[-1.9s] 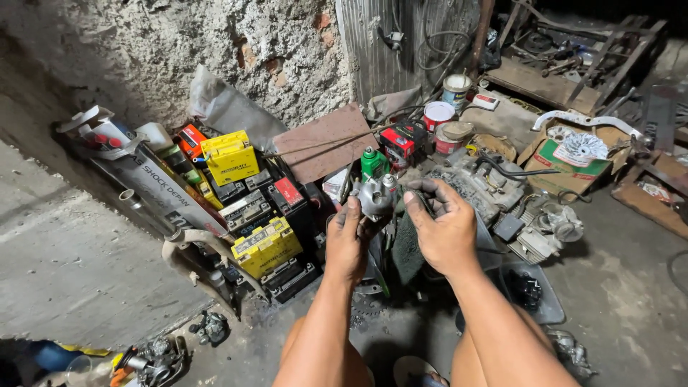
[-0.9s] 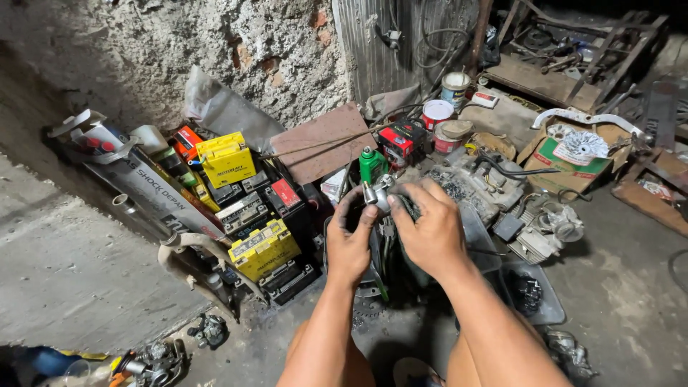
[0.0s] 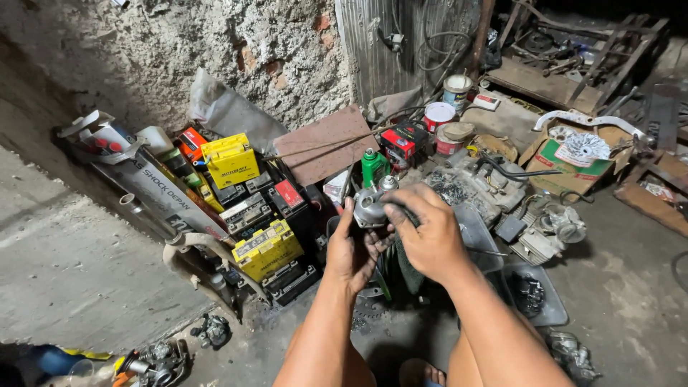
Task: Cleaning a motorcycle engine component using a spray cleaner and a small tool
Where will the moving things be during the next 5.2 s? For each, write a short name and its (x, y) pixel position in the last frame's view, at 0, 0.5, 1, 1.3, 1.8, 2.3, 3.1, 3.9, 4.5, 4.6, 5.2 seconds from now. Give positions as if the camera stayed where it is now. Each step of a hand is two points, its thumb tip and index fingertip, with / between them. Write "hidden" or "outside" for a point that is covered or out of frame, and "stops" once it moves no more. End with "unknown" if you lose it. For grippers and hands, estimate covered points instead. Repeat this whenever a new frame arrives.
silver carburetor float bowl: (371, 209) (371, 206) (366, 199) (365, 201) (379, 212) (392, 203) (374, 206) (368, 198) stops
dark green cloth: (406, 264) (410, 267) (407, 279) (411, 262) (421, 281) (423, 273) (401, 263) (388, 261) (397, 254) stops
left hand: (350, 199)/(380, 205) (355, 199)/(375, 205) (349, 197)/(368, 205) (346, 199)/(366, 207) (362, 199)/(381, 206) (382, 207)/(383, 190) (368, 198)/(366, 192) (351, 196)/(363, 202) (349, 192)/(370, 206) (349, 191)/(372, 204) (345, 199)/(366, 194)
right hand: (388, 205)/(383, 197) (393, 204)/(388, 198) (386, 215)/(384, 207) (399, 204)/(400, 193) (382, 226)/(392, 203) (390, 205)/(402, 200) (385, 209)/(383, 196) (382, 214)/(378, 208) (399, 200)/(399, 194) (403, 197)/(401, 192) (407, 200)/(401, 194)

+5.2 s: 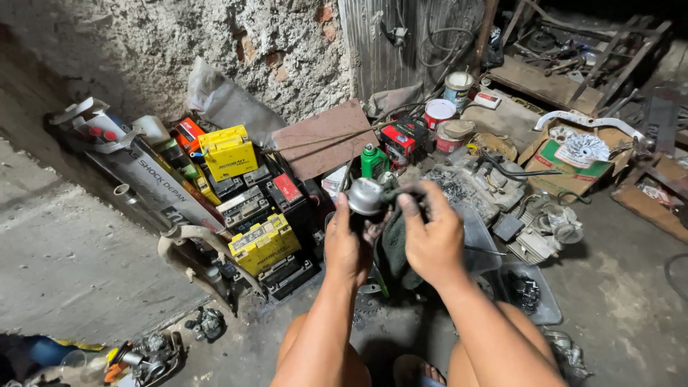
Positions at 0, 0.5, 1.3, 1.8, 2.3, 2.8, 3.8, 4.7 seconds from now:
dark green cloth: (396, 249) (397, 246) (405, 237) (408, 251) (406, 255) (398, 250) (397, 249) (392, 270)
left hand: (345, 195)/(366, 191) (339, 192)/(361, 195) (333, 196)/(369, 195) (339, 194)/(375, 193) (340, 193)/(378, 194) (346, 201)/(363, 200) (342, 191)/(342, 183) (390, 216)/(343, 182)
right hand: (409, 197)/(403, 192) (398, 197)/(397, 192) (409, 190)/(410, 185) (391, 195)/(390, 189) (394, 195)/(392, 191) (396, 201)/(396, 190) (404, 194)/(411, 171) (386, 251)/(391, 246)

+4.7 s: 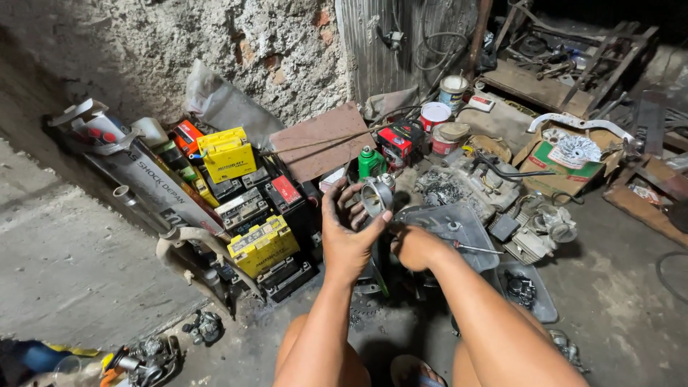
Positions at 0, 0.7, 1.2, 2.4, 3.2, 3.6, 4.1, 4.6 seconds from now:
silver carburetor float bowl: (375, 198) (416, 197) (443, 200) (447, 207) (449, 203) (447, 196) (414, 189) (398, 197)
dark green cloth: (393, 269) (401, 250) stops
carburetor body with orange float: hidden (439, 259) (439, 259) (436, 262) (445, 246) (413, 212) (382, 214) (379, 215)
left hand: (391, 215)/(344, 182) (415, 227)/(356, 172) (429, 228)/(418, 214) (440, 262)/(426, 237) (456, 254)/(423, 227) (425, 194)/(398, 206) (367, 181)/(386, 197) (359, 197)/(352, 211)
right hand: (386, 250)/(391, 246) (421, 189)/(430, 178) (458, 177)/(456, 176) (464, 185)/(457, 184) (466, 182)/(463, 185) (464, 181)/(464, 178) (408, 193)/(426, 182) (381, 215)/(401, 178)

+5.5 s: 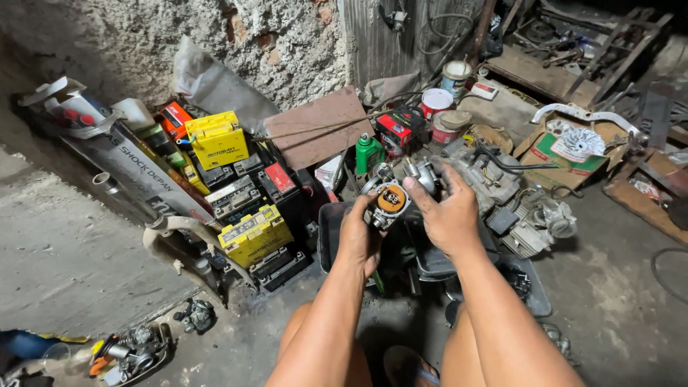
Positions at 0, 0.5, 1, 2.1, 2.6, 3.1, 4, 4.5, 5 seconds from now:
silver carburetor float bowl: (423, 176) (425, 175) (422, 180) (392, 197) stops
carburetor body with orange float: (390, 203) (392, 206) (393, 208) (384, 217) stops
left hand: (382, 188)/(375, 197) (382, 190)/(380, 198) (384, 193)/(374, 203) (374, 198)/(375, 206) (372, 199)/(364, 206) stops
right hand: (408, 179)/(424, 169) (416, 176)/(428, 169) (404, 179)/(411, 176) (376, 214)/(393, 177) (388, 210)/(397, 178) (384, 204)/(400, 176) (388, 216)/(398, 172) (399, 210)/(406, 155) (392, 206)/(399, 161)

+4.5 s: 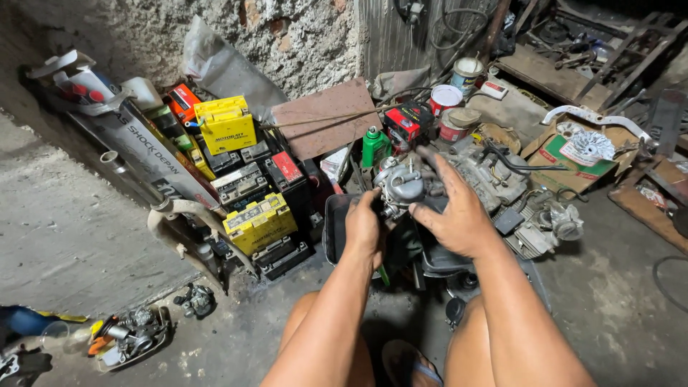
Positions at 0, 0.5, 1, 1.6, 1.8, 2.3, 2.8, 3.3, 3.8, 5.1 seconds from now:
silver carburetor float bowl: (404, 185) (406, 186) (404, 188) (408, 189) (408, 190) (402, 188) (407, 194) (410, 195) (410, 198) (403, 192)
left hand: (382, 187)/(376, 196) (382, 188)/(378, 197) (384, 188)/(383, 194) (386, 187)/(381, 197) (385, 189)/(380, 196) (383, 187)/(382, 193) (384, 188)/(380, 195) (381, 190)/(381, 195) (409, 185)/(384, 188) (410, 182)/(385, 191)
right hand: (412, 204)/(421, 149) (404, 200)/(414, 155) (412, 208)/(418, 153) (408, 209)/(416, 166) (407, 214)/(415, 168) (402, 222)/(415, 161) (403, 225)/(414, 173) (399, 222)/(413, 176) (404, 225)/(415, 180) (443, 191)/(442, 182)

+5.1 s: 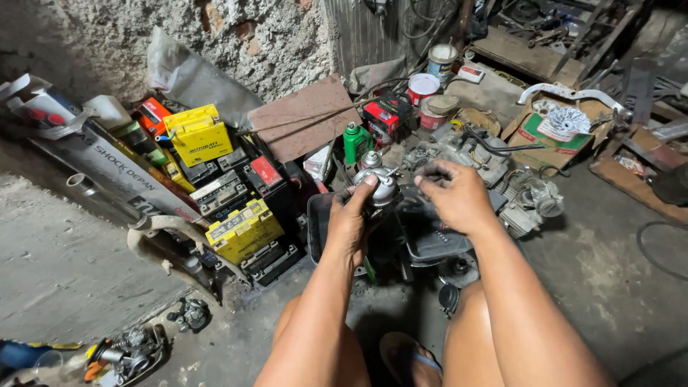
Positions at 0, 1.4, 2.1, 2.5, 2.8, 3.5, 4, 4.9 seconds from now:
silver carburetor float bowl: (377, 186) (401, 181) (381, 177) (387, 179) (387, 179) (380, 180) (382, 181) (375, 182)
carburetor body with orange float: (377, 207) (398, 204) (384, 199) (388, 201) (387, 203) (382, 203) (383, 204) (377, 205)
left hand: (380, 175)/(361, 187) (398, 167)/(382, 179) (379, 164)/(363, 179) (386, 164)/(367, 179) (384, 166)/(366, 181) (381, 169)/(358, 184) (382, 171)/(359, 186) (375, 165)/(359, 182)
right hand: (419, 181)/(417, 172) (410, 226)/(413, 229) (437, 167)/(432, 161) (418, 173)/(414, 164) (412, 176)/(408, 167) (410, 188)/(409, 174) (407, 187)/(407, 174) (421, 223)/(425, 216)

